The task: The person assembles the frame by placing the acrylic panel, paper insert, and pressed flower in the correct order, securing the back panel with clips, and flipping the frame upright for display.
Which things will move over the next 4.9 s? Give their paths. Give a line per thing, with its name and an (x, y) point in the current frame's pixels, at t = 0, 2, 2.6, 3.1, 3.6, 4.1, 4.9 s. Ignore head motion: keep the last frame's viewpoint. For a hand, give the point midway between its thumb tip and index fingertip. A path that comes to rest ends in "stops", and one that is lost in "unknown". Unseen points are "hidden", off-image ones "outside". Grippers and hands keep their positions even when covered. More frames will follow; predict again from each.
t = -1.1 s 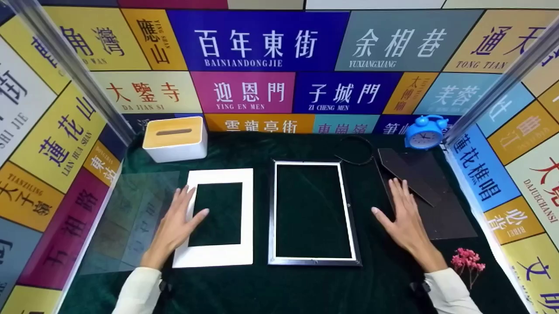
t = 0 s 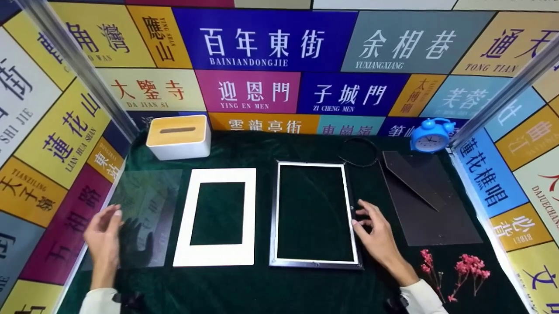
clear acrylic panel: (140, 218) (136, 219) (134, 221) (128, 221) (125, 220) (147, 220) (188, 213)
left hand: (125, 205) (103, 243) (105, 236) (101, 238) (100, 243) (118, 241) (163, 233)

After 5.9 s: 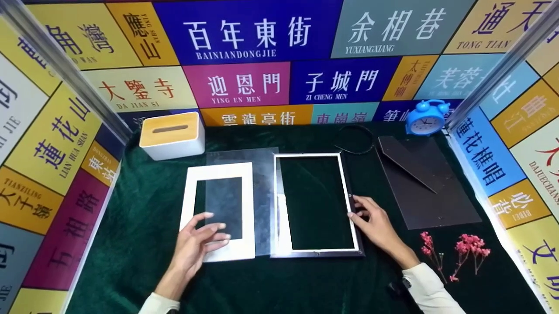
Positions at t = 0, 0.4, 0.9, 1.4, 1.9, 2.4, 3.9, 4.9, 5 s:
clear acrylic panel: (245, 201) (259, 200) (271, 199) (290, 200) (305, 202) (311, 202) stops
left hand: (219, 216) (232, 214) (245, 212) (262, 213) (277, 214) (285, 213) (288, 207) (285, 207) (285, 205)

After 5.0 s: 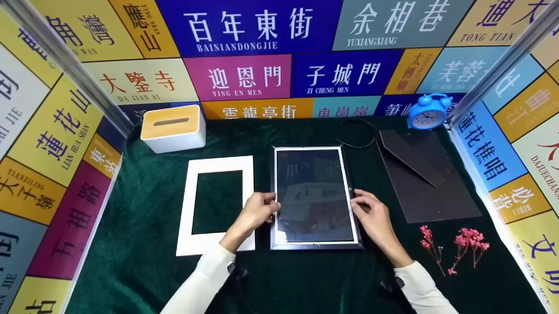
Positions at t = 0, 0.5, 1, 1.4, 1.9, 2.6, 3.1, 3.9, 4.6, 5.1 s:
white paper mat insert: (218, 204) (218, 204) (218, 204) (218, 204) (218, 204) (218, 204) (217, 205) (218, 205) (220, 199) (238, 188)
left hand: (285, 198) (281, 198) (265, 202) (240, 200) (210, 204) (192, 215) (189, 218) (190, 217) (192, 205) (209, 196)

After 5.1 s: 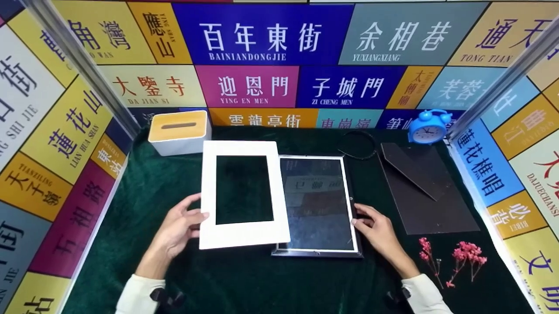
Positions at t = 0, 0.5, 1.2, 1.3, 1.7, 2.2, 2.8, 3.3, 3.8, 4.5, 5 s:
white paper mat insert: (243, 192) (270, 197) (300, 207) (305, 208) (312, 208) (313, 207) (314, 203) stops
left hand: (214, 200) (242, 203) (272, 210) (276, 210) (284, 211) (285, 211) (286, 205) (287, 199) (284, 195) (286, 196) (276, 196)

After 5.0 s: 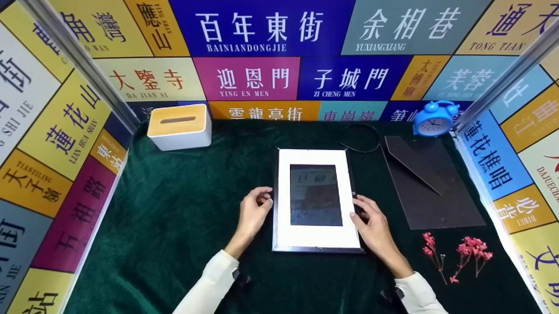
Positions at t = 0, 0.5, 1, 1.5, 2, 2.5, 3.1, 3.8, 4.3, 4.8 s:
slender pink flower sprig: (431, 249) (431, 249) (431, 249) (431, 249) (431, 249) (431, 249) (432, 250) (430, 251) (409, 220) (363, 194)
right hand: (357, 202) (356, 203) (359, 202) (386, 200) (425, 214) (443, 242) (442, 258) (445, 257) (421, 226) (376, 199)

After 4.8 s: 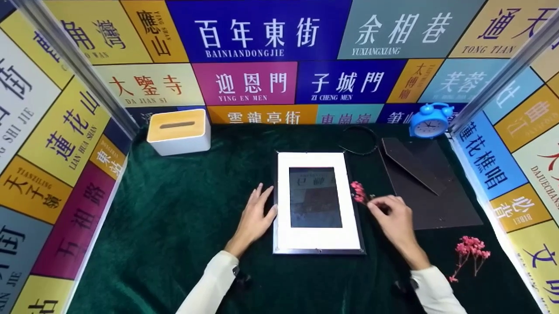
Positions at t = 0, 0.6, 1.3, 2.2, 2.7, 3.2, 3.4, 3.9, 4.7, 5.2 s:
slender pink flower sprig: (362, 195) (330, 179) (304, 177) (301, 181) stops
bushy pink flower sprig: (480, 254) (480, 254) (480, 254) (480, 254) (480, 254) (480, 254) (481, 253) (483, 249) (488, 256) (490, 264)
right hand: (375, 200) (343, 182) (318, 179) (334, 180) (384, 190) (433, 208) (450, 216) (481, 230) (495, 257) (496, 263)

